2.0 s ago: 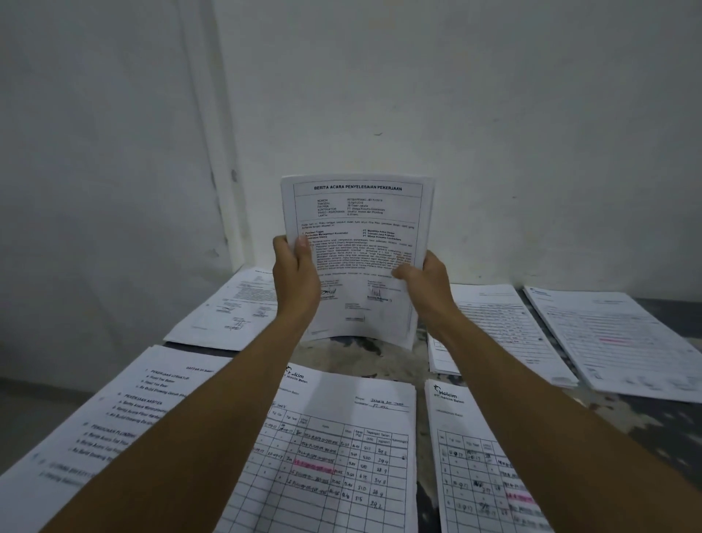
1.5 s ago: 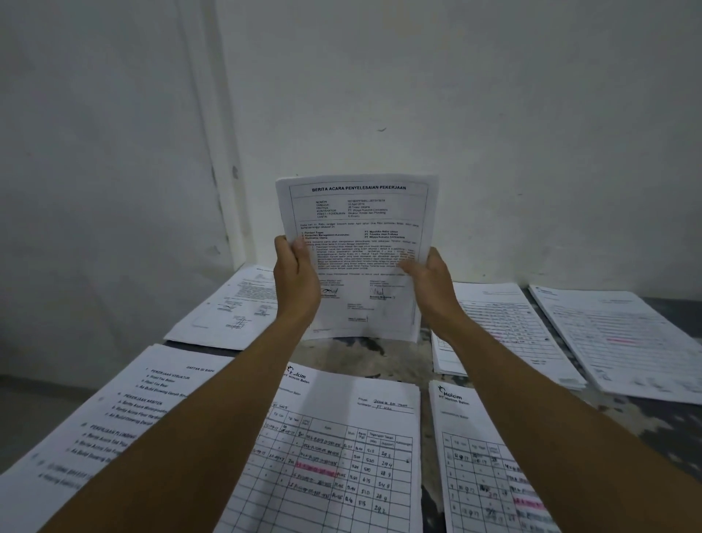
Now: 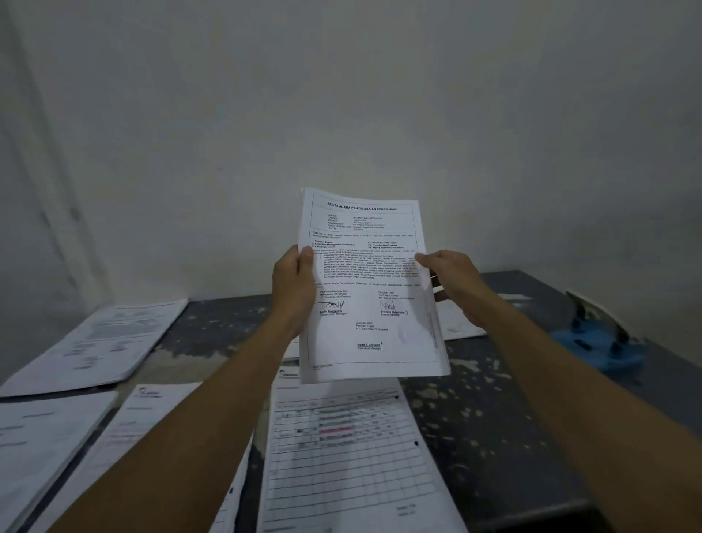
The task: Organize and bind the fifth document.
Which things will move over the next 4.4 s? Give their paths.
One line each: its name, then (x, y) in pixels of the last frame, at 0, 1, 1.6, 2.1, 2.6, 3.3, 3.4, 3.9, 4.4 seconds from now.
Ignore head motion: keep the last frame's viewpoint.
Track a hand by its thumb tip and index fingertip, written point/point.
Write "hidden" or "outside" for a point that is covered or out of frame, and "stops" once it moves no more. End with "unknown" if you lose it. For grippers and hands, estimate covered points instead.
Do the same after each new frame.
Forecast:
signed document stack titled Berita Acara Penyelesaian Pekerjaan: (365, 284) (510, 352) (544, 353) (552, 357) (555, 362) (551, 364) (551, 364) (542, 361) (536, 360)
blue hole punch with cream lever: (598, 341) (612, 341) (625, 337) (626, 337) (623, 337) (627, 339) (628, 339) (631, 341) (635, 348)
left hand: (307, 249)/(317, 264) (453, 308)/(460, 316) (481, 315)/(479, 316) (488, 320)/(482, 323) (488, 327)/(480, 330) (490, 326)/(489, 335) (489, 326)/(489, 335) (490, 327)/(483, 333) (490, 329)/(480, 331)
right hand: (416, 255)/(417, 267) (575, 285)/(571, 293) (570, 288)/(562, 293) (569, 289)/(561, 301) (568, 290)/(561, 298) (564, 309)/(562, 318) (565, 312)/(567, 320) (556, 320)/(555, 312) (551, 327)/(552, 315)

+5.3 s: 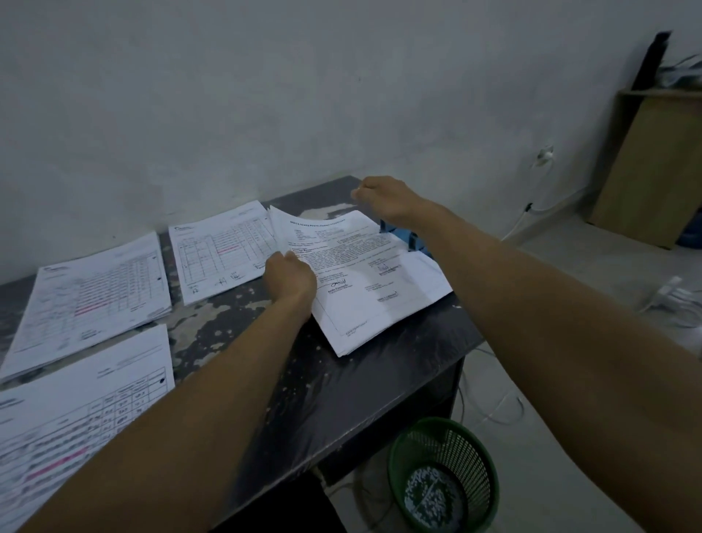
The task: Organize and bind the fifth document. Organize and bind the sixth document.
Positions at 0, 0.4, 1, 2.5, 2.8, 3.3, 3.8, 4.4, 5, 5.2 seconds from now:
signed document stack titled Berita Acara Penyelesaian Pekerjaan: (358, 273) (302, 259) (97, 283) outside outside outside stops
blue hole punch with cream lever: (406, 236) (383, 246) stops
left hand: (283, 254)/(290, 261) (221, 233)/(238, 247) outside outside outside outside outside outside outside outside
right hand: (355, 190)/(361, 204) (340, 194)/(336, 190) (174, 223)/(181, 244) outside outside outside outside outside outside outside

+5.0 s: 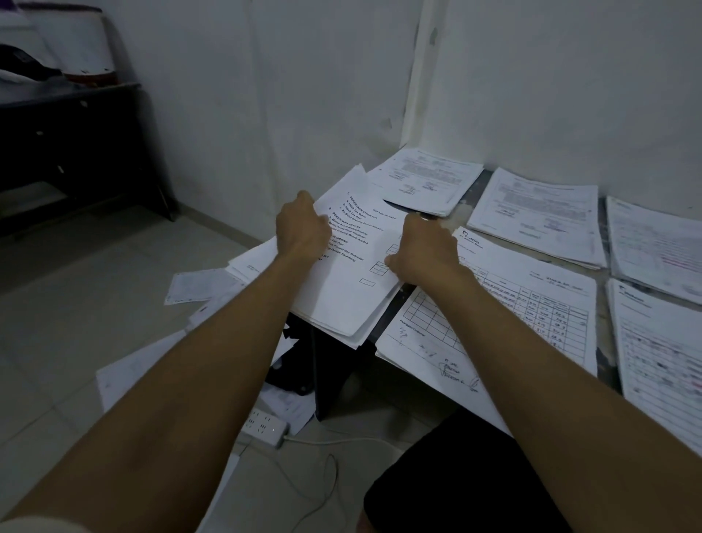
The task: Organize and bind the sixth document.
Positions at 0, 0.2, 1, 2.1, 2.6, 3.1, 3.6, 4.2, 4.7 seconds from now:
checklist paper stack titled Daftar Isi BAPP: (346, 253) (347, 246) (355, 221) (547, 113) outside outside outside stops
left hand: (322, 213)/(310, 207) (320, 210)/(310, 202) (298, 183)/(297, 192) (479, 38)/(478, 76) outside outside outside outside outside
right hand: (391, 256)/(405, 236) (397, 256)/(403, 238) (387, 225)/(407, 224) (676, 84)/(681, 61) outside outside outside outside outside

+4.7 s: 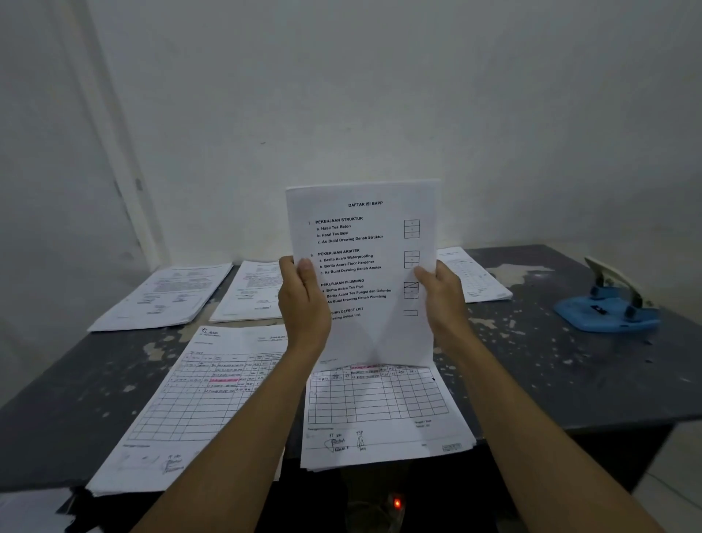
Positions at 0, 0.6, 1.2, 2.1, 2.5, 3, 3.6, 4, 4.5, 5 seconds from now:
checklist paper stack titled Daftar Isi BAPP: (365, 276) (418, 259) (492, 278) (555, 317) (569, 321) (571, 328) (561, 329) (553, 330) (553, 328) (562, 328)
blue hole punch with cream lever: (608, 306) (608, 306) (608, 306) (627, 304) (629, 300) (628, 302) (648, 301) (635, 308) (637, 304) (625, 300)
left hand: (302, 258)/(309, 272) (358, 226)/(360, 252) (441, 242)/(448, 262) (501, 282)/(499, 285) (512, 290)/(509, 293) (509, 291)/(516, 304) (510, 292)/(513, 305) stops
right hand: (418, 267)/(409, 264) (470, 240)/(458, 240) (571, 226)/(569, 226) (582, 251)/(584, 259) (583, 251)/(583, 259) (585, 254)/(584, 261) (579, 268)/(572, 279) (562, 291)/(567, 286) (565, 281)/(565, 278) (583, 256)/(595, 268)

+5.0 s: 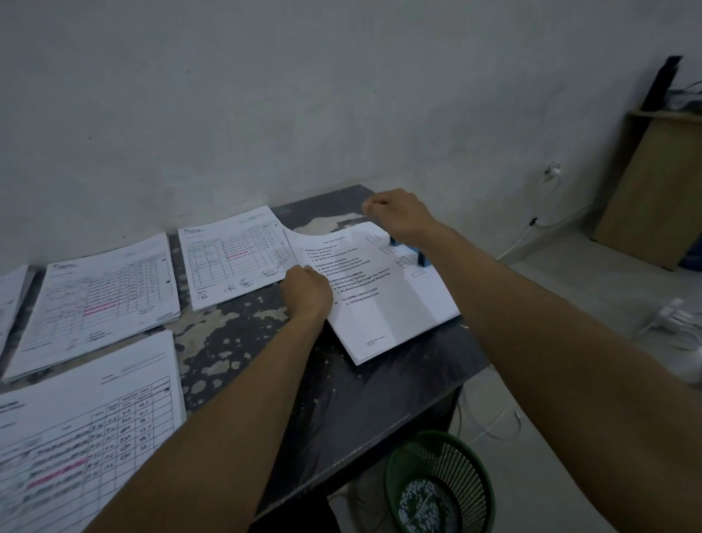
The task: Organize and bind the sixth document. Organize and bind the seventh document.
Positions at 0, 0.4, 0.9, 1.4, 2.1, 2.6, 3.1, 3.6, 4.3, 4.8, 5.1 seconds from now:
checklist paper stack titled Daftar Isi BAPP: (371, 286) (350, 289) (257, 278) (34, 333) outside outside outside stops
left hand: (303, 266)/(309, 278) (269, 263)/(282, 276) (131, 254)/(156, 276) outside outside outside outside outside outside outside outside
right hand: (367, 205)/(377, 219) (361, 203)/(366, 191) (278, 220)/(298, 229) (50, 289)/(64, 300) outside outside outside outside outside outside outside

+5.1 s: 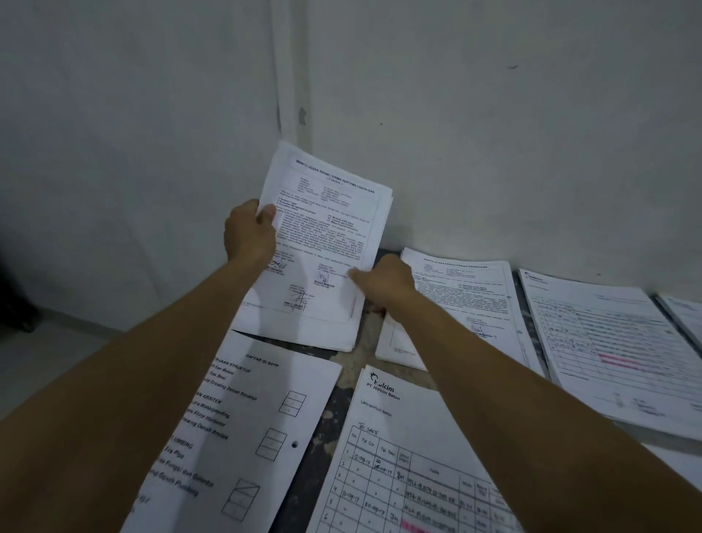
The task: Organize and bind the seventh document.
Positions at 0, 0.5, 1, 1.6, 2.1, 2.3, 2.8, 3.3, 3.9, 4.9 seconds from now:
signed document stack titled Berita Acara Serah Terima: (315, 247) (369, 163) outside outside outside outside outside outside outside outside
left hand: (267, 204)/(271, 218) (281, 114)/(286, 141) (559, 109)/(553, 169) outside outside outside outside outside outside outside
right hand: (349, 268)/(360, 279) (431, 170)/(432, 174) outside outside outside outside unknown

